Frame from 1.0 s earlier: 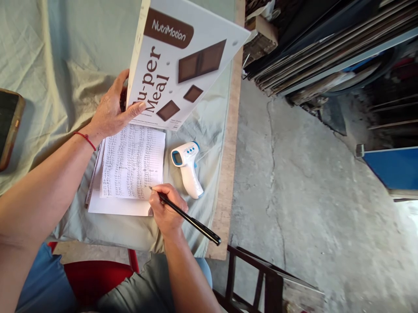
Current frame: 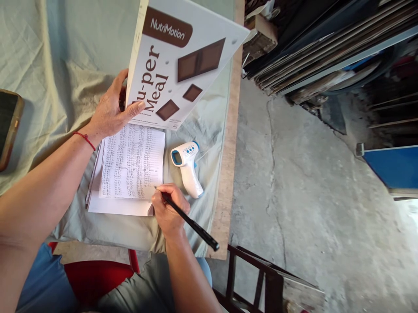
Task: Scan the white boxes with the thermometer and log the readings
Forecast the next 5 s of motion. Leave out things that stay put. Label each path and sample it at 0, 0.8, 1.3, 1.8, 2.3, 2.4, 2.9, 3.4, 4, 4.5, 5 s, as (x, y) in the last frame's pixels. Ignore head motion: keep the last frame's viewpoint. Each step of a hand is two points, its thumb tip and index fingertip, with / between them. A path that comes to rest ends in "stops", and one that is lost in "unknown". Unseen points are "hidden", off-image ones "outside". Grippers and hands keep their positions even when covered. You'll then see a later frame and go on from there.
white Su-per Meal box: (176, 63) (161, 75) (163, 74) (166, 74) (166, 73) (166, 72) (172, 69) (177, 69) stops
black pen: (188, 220) (124, 171) (124, 171) (124, 171) (124, 171) (124, 171) (200, 169) (186, 212) stops
white and blue infrared thermometer: (187, 166) (192, 154) (170, 143) (176, 141) (180, 152) (184, 158) (186, 165) stops
left hand: (148, 106)/(146, 73) (134, 93)/(126, 75) (140, 94)/(135, 85) (142, 99)/(135, 84) unknown
right hand: (160, 191)/(157, 194) (183, 161)/(182, 157) (165, 151)/(153, 153) (167, 149)/(156, 155) (171, 164)/(179, 156) (176, 166)/(185, 160) (162, 183)/(160, 183) (153, 193)/(150, 194) stops

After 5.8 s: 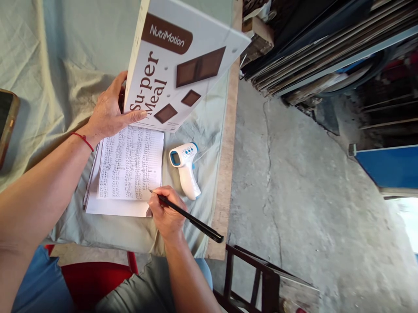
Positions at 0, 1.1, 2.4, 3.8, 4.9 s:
white Su-per Meal box: (176, 70) (161, 74) (159, 69) (165, 68) (164, 68)
black pen: (187, 217) (121, 165) stops
white and blue infrared thermometer: (185, 167) (166, 143) (174, 154) (177, 161) (175, 161)
left hand: (150, 118)/(140, 77) (140, 100)/(131, 87) (144, 100)/(135, 82) stops
right hand: (156, 193)/(154, 198) (160, 155)/(152, 149) (168, 165)/(169, 151) (171, 172)/(172, 157) (169, 172)/(172, 157)

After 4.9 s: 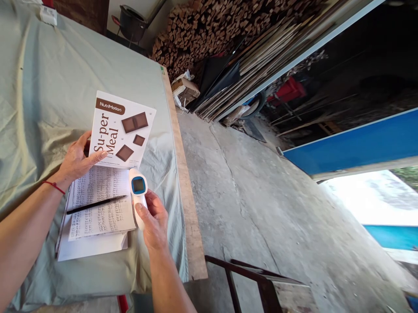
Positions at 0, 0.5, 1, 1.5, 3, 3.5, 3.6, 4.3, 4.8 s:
black pen: (96, 204) (96, 204) (96, 204) (96, 204) (96, 204) (140, 203) (167, 237) (151, 245) (153, 245)
white and blue infrared thermometer: (138, 195) (137, 195) (137, 194) (137, 195) (146, 189) (145, 199) stops
right hand: (136, 204)/(138, 190) (136, 204)/(138, 190) (135, 204)/(137, 191) (135, 204)/(137, 190) (142, 200)/(145, 193) (131, 217)/(130, 219) (137, 221)/(136, 222) (127, 228)/(123, 233) (128, 228)/(125, 232)

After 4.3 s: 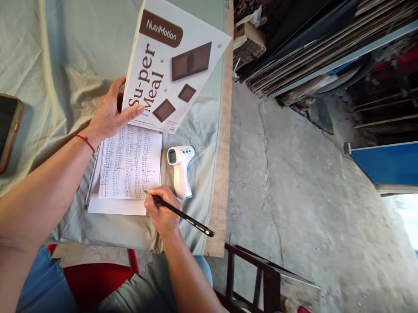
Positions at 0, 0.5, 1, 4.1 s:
white Su-per Meal box: (169, 67) (170, 68) (170, 68) (159, 76)
black pen: (181, 215) (182, 215) (184, 213) (124, 157)
white and blue infrared thermometer: (181, 168) (181, 168) (181, 168) (161, 141)
right hand: (151, 194)/(148, 198) (152, 195)/(149, 198) (152, 195)/(150, 198) (154, 152)/(150, 154)

